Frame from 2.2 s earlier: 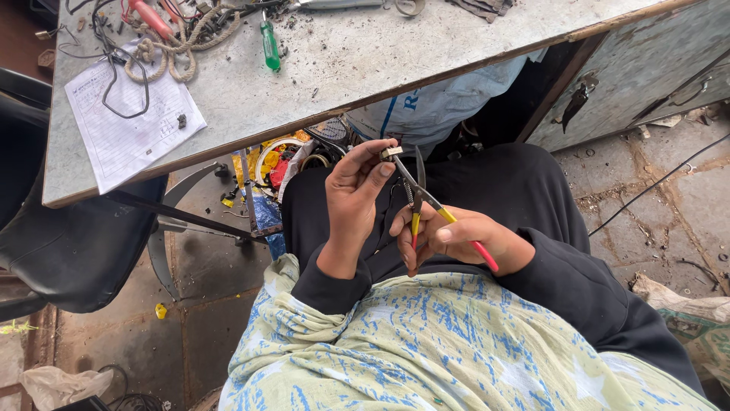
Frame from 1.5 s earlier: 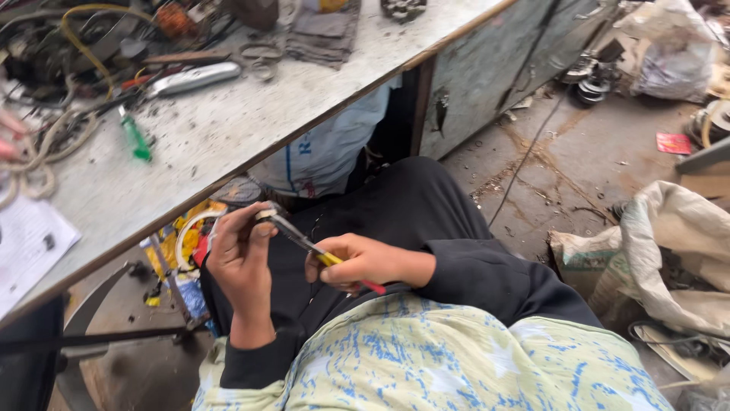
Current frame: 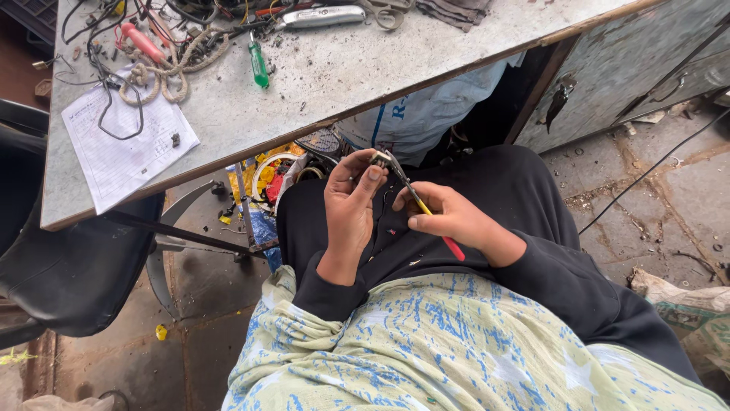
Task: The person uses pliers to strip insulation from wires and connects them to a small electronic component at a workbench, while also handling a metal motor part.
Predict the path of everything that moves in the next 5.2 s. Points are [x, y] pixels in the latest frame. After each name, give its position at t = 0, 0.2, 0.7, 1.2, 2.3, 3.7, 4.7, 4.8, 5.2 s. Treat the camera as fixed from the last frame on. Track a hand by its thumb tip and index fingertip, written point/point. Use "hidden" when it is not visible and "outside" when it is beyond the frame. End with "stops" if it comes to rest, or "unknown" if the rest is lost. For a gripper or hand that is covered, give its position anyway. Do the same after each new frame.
pliers with red and yellow handles: [417, 200] [410, 203] [465, 189] [489, 201] [483, 207] [336, 231] [297, 222] [301, 221] [303, 218]
small copper coil component: [380, 161] [381, 160] [436, 149] [449, 156] [450, 166] [290, 213] [250, 213] [252, 212] [252, 206]
left hand: [374, 169]/[371, 153] [375, 175]/[369, 155] [425, 157]/[429, 142] [443, 163]/[444, 142] [448, 171]/[446, 143] [290, 218]/[272, 207] [252, 221]/[243, 210] stops
right hand: [412, 224]/[397, 205] [404, 231]/[397, 202] [460, 218]/[476, 182] [482, 229]/[500, 192] [473, 230]/[483, 197] [337, 249]/[323, 225] [302, 243]/[292, 219] [306, 243]/[296, 228] [310, 242]/[296, 236]

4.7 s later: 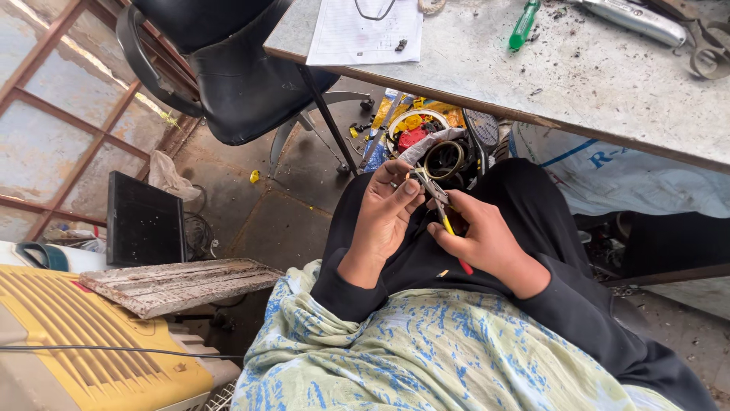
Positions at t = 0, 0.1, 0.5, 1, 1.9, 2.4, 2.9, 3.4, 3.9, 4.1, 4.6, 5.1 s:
pliers with red and yellow handles: [441, 209] [444, 210] [450, 211] [446, 213] [454, 202] [456, 209] [457, 209] [475, 210] [468, 204] [466, 204] [462, 198] [460, 198]
small copper coil component: [412, 176] [414, 175] [417, 169] [405, 166] [427, 178] [429, 183] [426, 180] [419, 170] [428, 171] [429, 171] [424, 171] [434, 172]
left hand: [410, 184]/[406, 168] [411, 183]/[407, 168] [409, 179]/[406, 164] [395, 166]/[401, 151] [408, 178]/[418, 171] [429, 199]/[423, 173] [426, 194]/[421, 174] [406, 178]/[416, 160] [416, 182]/[429, 165] [419, 181]/[432, 163] [407, 176]/[426, 163] [419, 178]/[430, 166]
right hand: [433, 231]/[437, 203] [435, 234]/[435, 213] [441, 237]/[431, 220] [446, 239]/[426, 231] [445, 222]/[457, 177] [442, 227]/[452, 186] [452, 224]/[456, 195] [458, 226]/[460, 194] [453, 221]/[461, 179] [452, 220]/[461, 178] [454, 214]/[464, 175] [452, 212]/[461, 174]

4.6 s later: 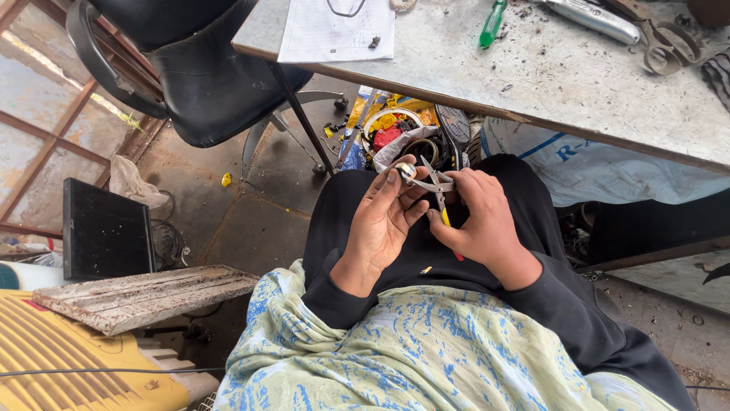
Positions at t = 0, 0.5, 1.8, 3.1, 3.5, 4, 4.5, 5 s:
pliers with red and yellow handles: [443, 200] [439, 200] [446, 196] [461, 196] [496, 188] [493, 220] [557, 142] [669, 90]
small copper coil component: [405, 172] [415, 173] [413, 176] [415, 180] [397, 187] [436, 202] [467, 135] [549, 85]
left hand: [388, 177]/[407, 164] [400, 179]/[411, 167] [399, 181]/[410, 160] [413, 192]/[415, 166] [393, 190]/[400, 165] [428, 205]/[435, 173] [462, 149]/[464, 128] [546, 100]/[553, 77]
right hand: [434, 216]/[444, 178] [433, 214]/[442, 176] [440, 208]/[450, 174] [447, 215]/[459, 171] [463, 202]/[484, 153] [468, 237]/[484, 185] [513, 172]/[540, 123] [608, 134]/[643, 89]

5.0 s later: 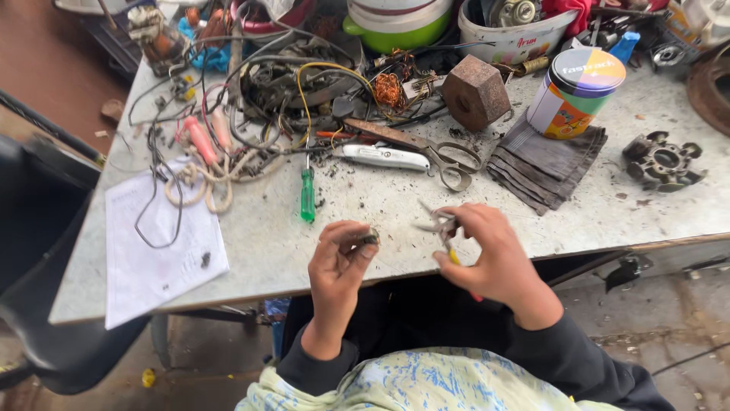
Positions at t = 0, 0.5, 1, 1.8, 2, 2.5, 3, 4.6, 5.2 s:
pliers with red and yellow handles: [449, 240] [460, 375] [435, 312] [431, 203] [409, 193] stops
small copper coil component: [367, 239] outside [280, 392] [332, 225] [326, 226] [318, 225] [320, 226] [337, 226] [341, 227]
rusty hexagonal metal block: [476, 94] [476, 94] [476, 94] [476, 94] [476, 94] [463, 88] [455, 93] hidden [447, 101]
left hand: [373, 250]/[366, 231] [371, 328]/[361, 308] [357, 287]/[351, 272] [375, 223]/[368, 197] [374, 222]/[365, 203] [369, 227]/[368, 220] [371, 230]/[368, 220] [375, 238]/[368, 222] [371, 238]/[370, 225]
right hand: [441, 257]/[443, 211] [457, 324]/[456, 276] [464, 278]/[460, 227] [460, 193]/[475, 154] [465, 156]/[480, 121] [459, 96]/[477, 47] [447, 99]/[462, 74] unknown

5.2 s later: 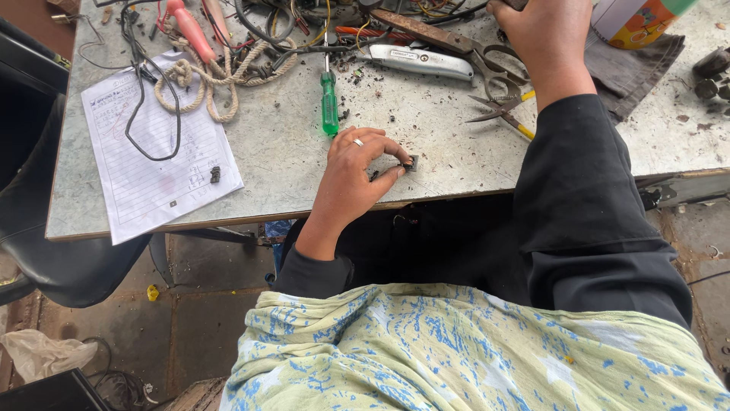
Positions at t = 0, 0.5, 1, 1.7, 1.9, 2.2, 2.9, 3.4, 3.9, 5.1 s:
small copper coil component: [409, 163] [406, 160] [404, 158] [395, 164] [395, 165] [389, 167] [362, 178] [332, 190] [332, 190] [412, 341]
rusty hexagonal metal block: [510, 5] hidden hidden [438, 115] [449, 93] [429, 114] [423, 128] [417, 85] [446, 83] [471, 115]
left hand: [401, 173]/[402, 157] [404, 170]/[409, 153] [405, 166]/[404, 152] [408, 166]/[405, 151] [410, 166]/[406, 157] [408, 166]/[406, 156] [436, 188]/[374, 85] [364, 145]/[315, 66] [382, 123]/[372, 83] [413, 266]/[415, 225]

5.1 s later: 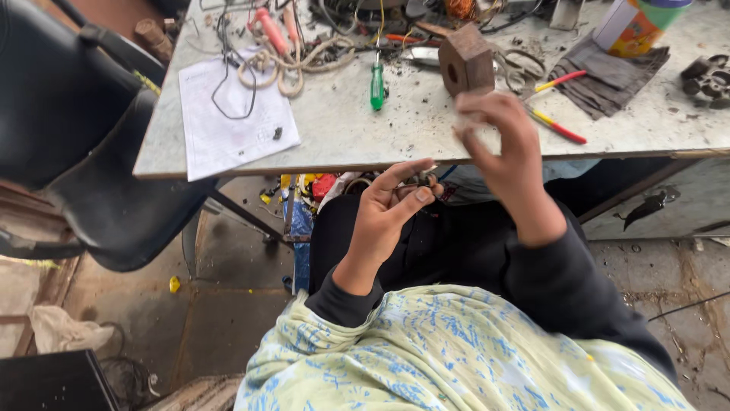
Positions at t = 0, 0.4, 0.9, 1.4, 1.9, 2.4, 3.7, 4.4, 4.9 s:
small copper coil component: [422, 180] [475, 225] [502, 282] [506, 298] [520, 316] [514, 308] [525, 296] [505, 270] [454, 231]
left hand: [423, 190]/[426, 162] [457, 234]/[458, 201] [481, 264]/[485, 242] [466, 271]/[467, 250] [487, 297]/[487, 263] [480, 285]/[483, 258] [471, 275]/[473, 251] [452, 260]/[449, 238] [408, 229]/[418, 211]
right hand: [458, 130]/[464, 103] [472, 225]/[473, 203] [496, 250]/[495, 242] [493, 288]/[493, 250] [505, 280]/[497, 260] [507, 274]/[505, 262] [488, 269]/[487, 269] [586, 252]/[610, 189] outside

